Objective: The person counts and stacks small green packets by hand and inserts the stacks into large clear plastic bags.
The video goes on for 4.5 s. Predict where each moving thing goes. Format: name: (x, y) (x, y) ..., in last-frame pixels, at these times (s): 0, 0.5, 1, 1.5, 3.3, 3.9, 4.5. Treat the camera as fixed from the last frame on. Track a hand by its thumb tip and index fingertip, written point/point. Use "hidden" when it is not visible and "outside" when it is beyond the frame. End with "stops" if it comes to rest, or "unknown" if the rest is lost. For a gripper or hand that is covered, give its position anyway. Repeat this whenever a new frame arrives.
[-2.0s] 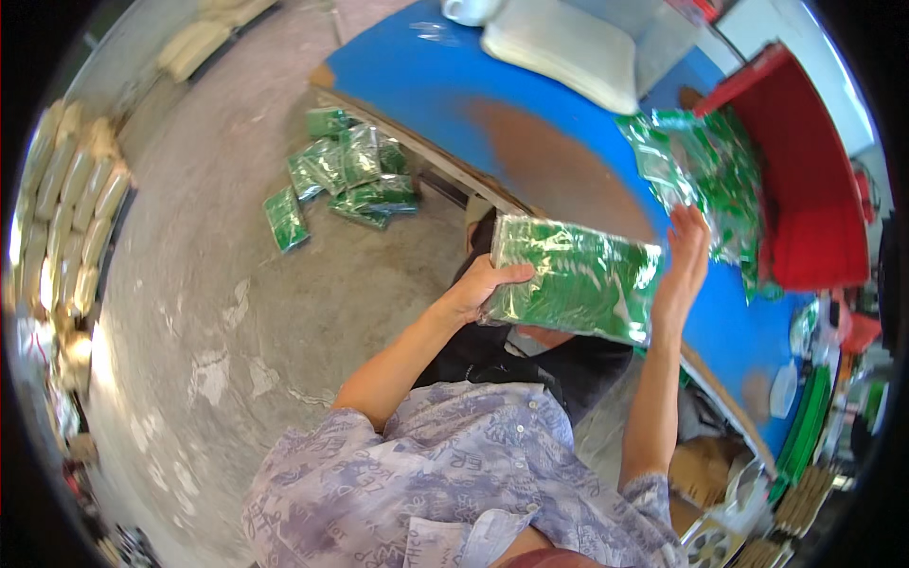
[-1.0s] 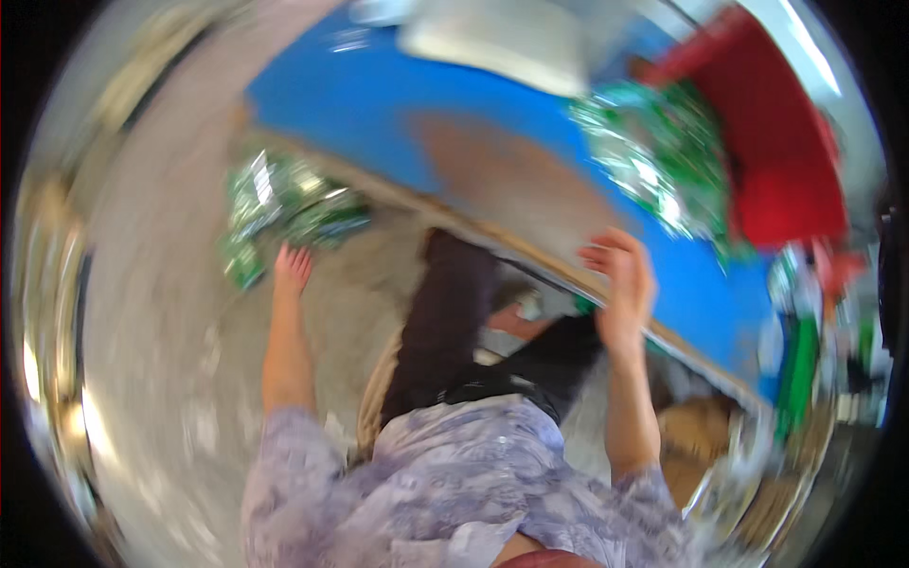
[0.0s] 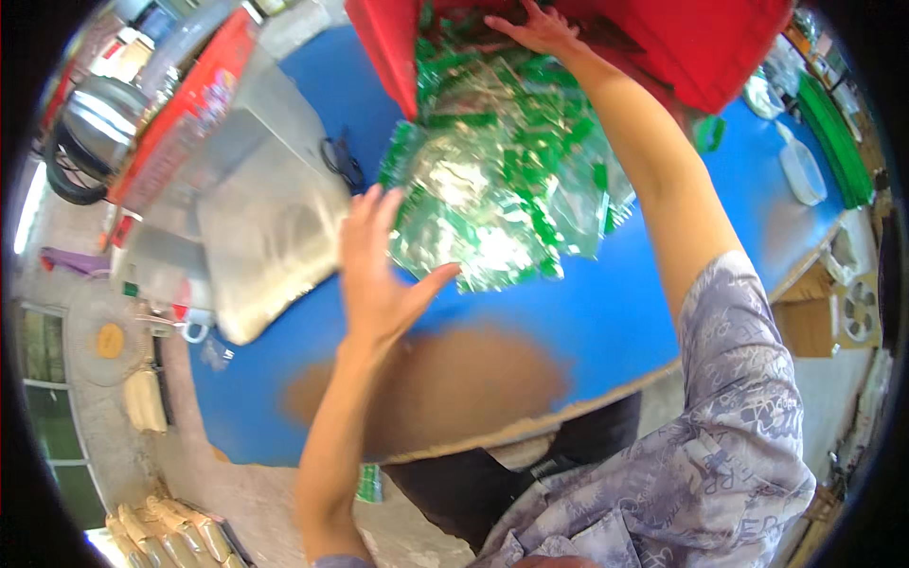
pile of loose green packets: (504, 170) (520, 186) (519, 222) (528, 266) (538, 268) (538, 268) (536, 252)
stack of green packets: hidden hidden hidden hidden (413, 430) (414, 449) (405, 432)
left hand: (452, 267)/(397, 193) (515, 310)/(447, 247) (506, 338)/(426, 291) (443, 450)/(464, 460) (429, 453)/(416, 427) (431, 478)/(419, 444) (419, 456)/(406, 426)
right hand: (487, 28)/(527, 2) (484, 96)/(517, 47) (528, 206)/(552, 134) (479, 409)/(466, 353) (468, 433)/(463, 402) (499, 409)/(502, 399) (447, 356)/(447, 317)

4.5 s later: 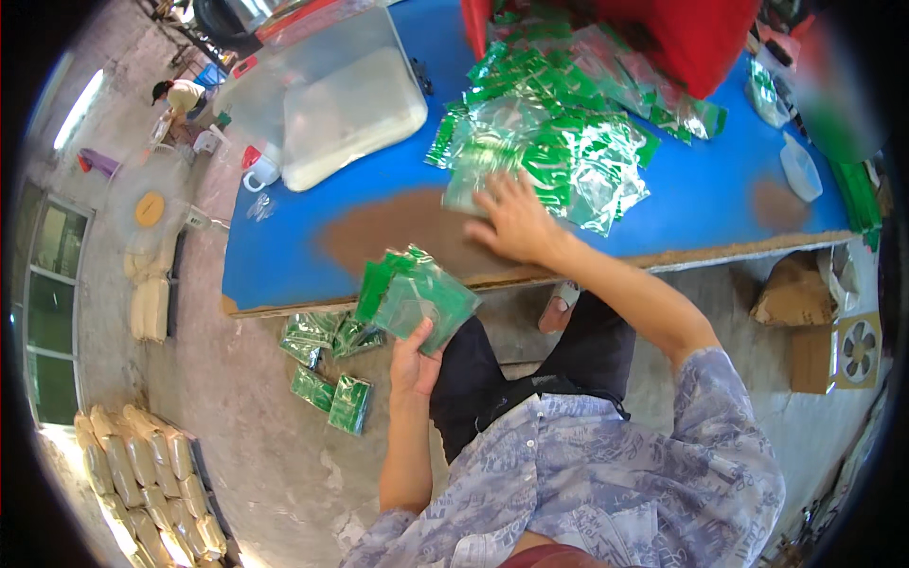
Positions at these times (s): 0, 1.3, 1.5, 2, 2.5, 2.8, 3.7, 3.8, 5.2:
stack of green packets: (418, 298) (469, 295) (477, 301) (486, 292) (476, 293) (488, 298) (480, 294) (481, 292) (446, 295)
left hand: (426, 320)/(418, 297) (470, 329)/(463, 298) (481, 337)/(471, 304) (491, 324)/(486, 297) (480, 327)/(473, 294) (488, 335)/(486, 305) (488, 332)/(482, 301) (486, 329)/(479, 301) (457, 328)/(448, 300)
right hand: (473, 223)/(480, 191) (526, 278)/(533, 256) (514, 271)/(518, 276) (542, 292)/(523, 273) (517, 281)/(522, 280) (594, 244)/(602, 213) (515, 273)/(515, 253) (524, 204)/(533, 193) (473, 248)/(468, 242)

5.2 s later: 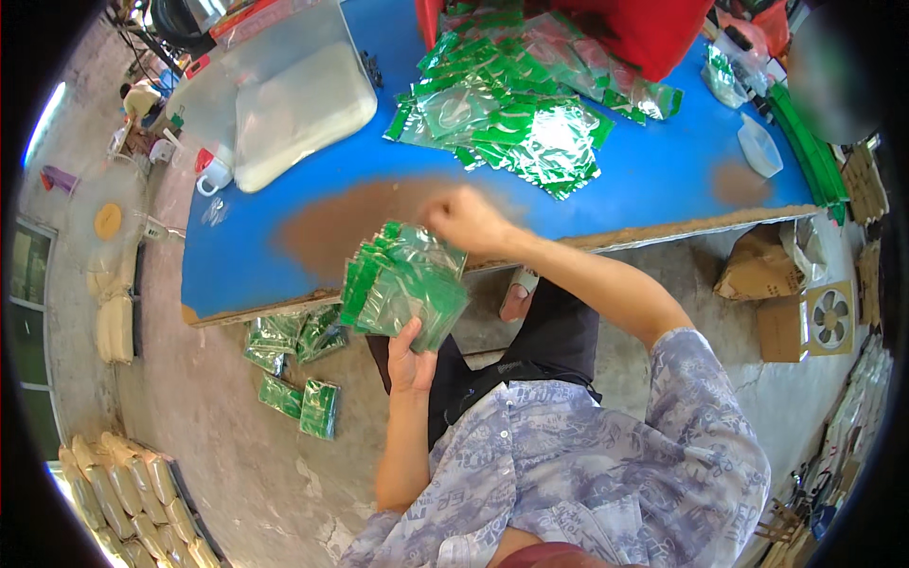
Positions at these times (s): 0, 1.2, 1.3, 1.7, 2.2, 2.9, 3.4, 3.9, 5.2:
stack of green packets: (403, 288) (370, 320) (378, 316) (408, 304) (419, 295) (432, 288) (436, 282) (412, 300) (361, 292)
left hand: (416, 321)/(406, 294) (369, 366)/(376, 330) (381, 358)/(391, 318) (405, 347)/(406, 313) (418, 335)/(414, 305) (430, 329)/(426, 300) (430, 326)/(431, 299) (408, 354)/(420, 313) (358, 342)/(360, 317)
right hand: (427, 239)/(422, 234) (462, 260)/(464, 236) (460, 254)/(459, 244) (498, 191)/(518, 172) (486, 230)/(504, 220) (472, 234)/(482, 242) (484, 247)/(483, 239) (521, 247)/(523, 220) (379, 181)/(375, 167)

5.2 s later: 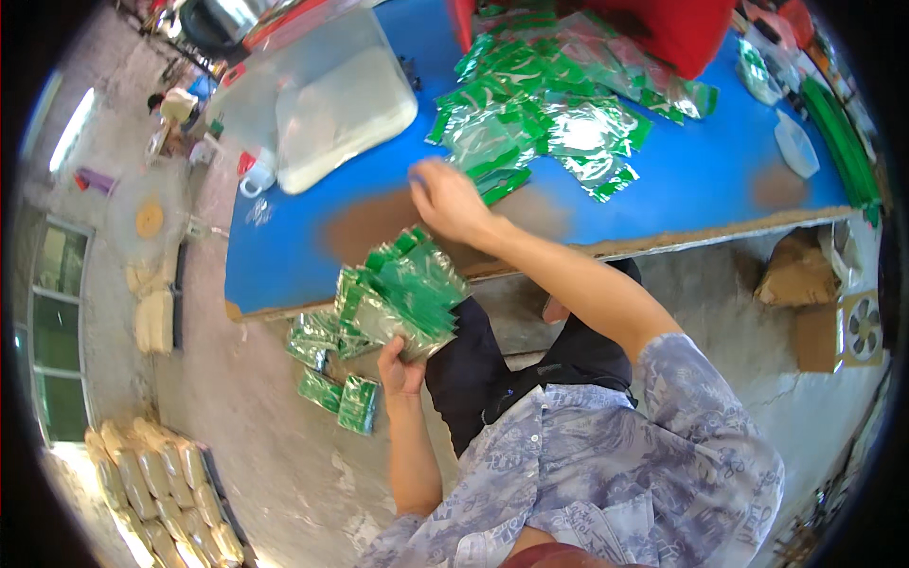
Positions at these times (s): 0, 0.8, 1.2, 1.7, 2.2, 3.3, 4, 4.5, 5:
stack of green packets: (402, 294) (427, 194) (445, 204) (474, 180) (464, 207) (458, 210) (557, 226) (541, 218) (538, 200)
large clear plastic bag: hidden hidden hidden hidden hidden hidden (355, 120) (334, 117) (394, 198)
left hand: (398, 342)/(401, 318) (445, 242)/(420, 199) (463, 231)/(423, 188) (482, 235)/(428, 198) (482, 244)/(412, 181) (412, 209)/(412, 183) (356, 132)/(345, 142) (325, 119)/(321, 138) (418, 199)/(408, 206)
right hand: (417, 186)/(413, 173) (474, 242)/(462, 140) (468, 248)/(477, 171) (463, 202)/(483, 161) (480, 226)/(481, 184) (459, 241)/(460, 196) (588, 196)/(556, 200) (570, 191)/(540, 194) (565, 178)/(535, 180)

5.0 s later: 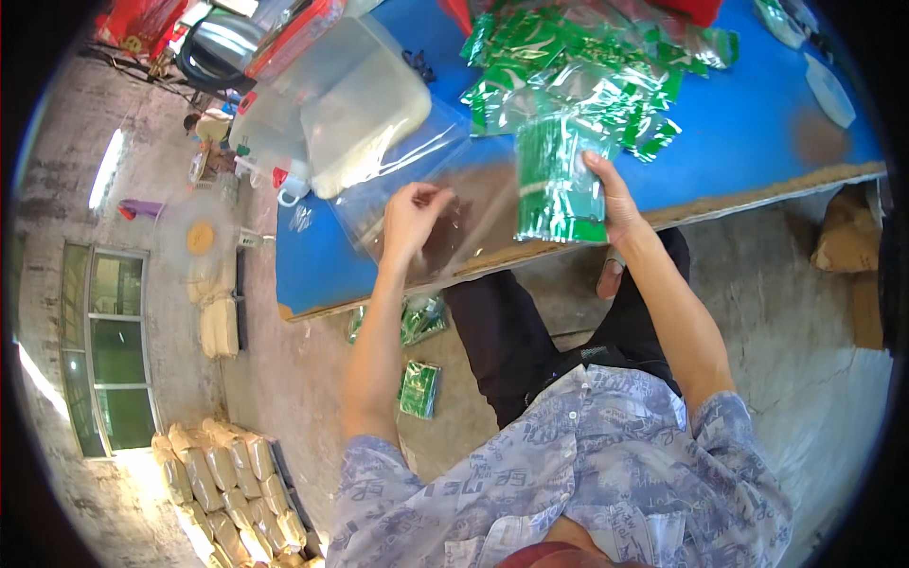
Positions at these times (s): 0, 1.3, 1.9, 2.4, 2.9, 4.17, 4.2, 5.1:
stack of green packets: (562, 179) (551, 216) (550, 235) (579, 163) (583, 246) (540, 177) (536, 178) (494, 164)
large clear plastic bag: (423, 192) (471, 212) (487, 192) (494, 197) (493, 205) (500, 204) (520, 195) (533, 165)
left hand: (446, 190)/(439, 198) (389, 149)/(359, 134) (356, 113)/(351, 115) (518, 237)/(496, 221) (494, 209)/(490, 208) (551, 223)/(547, 226) (550, 225)/(547, 230) (574, 282)/(594, 250)
right hand: (585, 152)/(558, 158) (537, 191)/(551, 191) (541, 214)/(552, 203) (591, 129)/(576, 136) (574, 223)/(575, 209) (540, 153)/(533, 165) (532, 153)/(529, 164) (493, 183)/(519, 132)

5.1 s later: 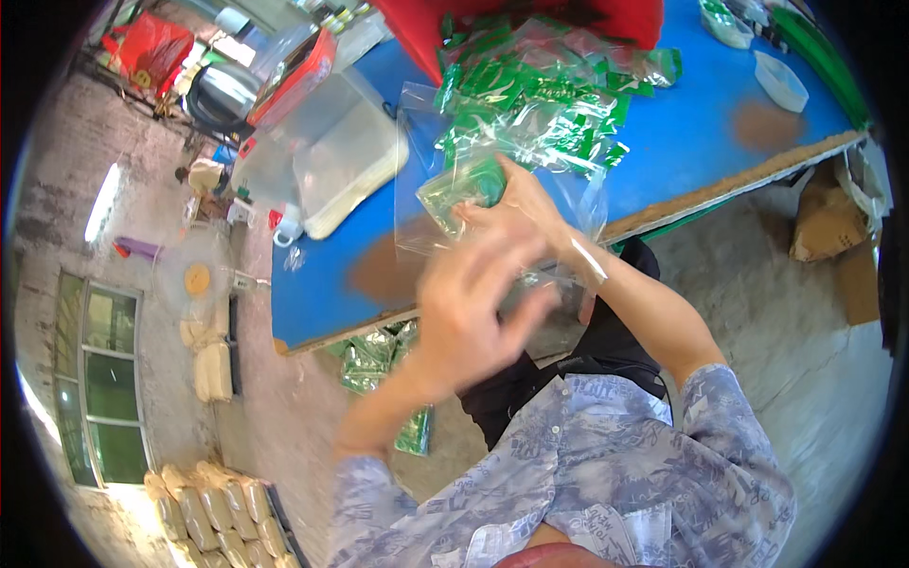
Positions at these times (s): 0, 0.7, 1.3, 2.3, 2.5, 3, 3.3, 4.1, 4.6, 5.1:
pile of loose green packets: (540, 99) (540, 99) (540, 99) (540, 99) (540, 99) (540, 99) (540, 99) (540, 99) (534, 108) (528, 124)
stack of green packets: (463, 193) (468, 238) (493, 252) (471, 240) (471, 245) (436, 252) (417, 254) (467, 236) (418, 254) (364, 263)
large clear plastic bag: (497, 192) (489, 228) (521, 265) (508, 256) (503, 267) (473, 286) (444, 286) (489, 272) (431, 273) (375, 291)
left hand: (527, 276)/(538, 244) (504, 123)/(518, 105) (382, 254)/(399, 239) (428, 252)/(437, 243) (425, 259)/(433, 254) (399, 268)/(409, 263) (375, 265)/(381, 261) (459, 234)/(457, 204) (426, 279)/(407, 242) (362, 286)/(328, 261)
right hand: (462, 209)/(485, 164) (441, 238)/(449, 212) (474, 228)/(478, 238) (544, 203)/(481, 232) (502, 235)/(488, 244) (466, 239)/(465, 254) (457, 250)/(453, 263) (459, 324)/(448, 324) (528, 146)/(551, 107) (521, 185)/(529, 145)

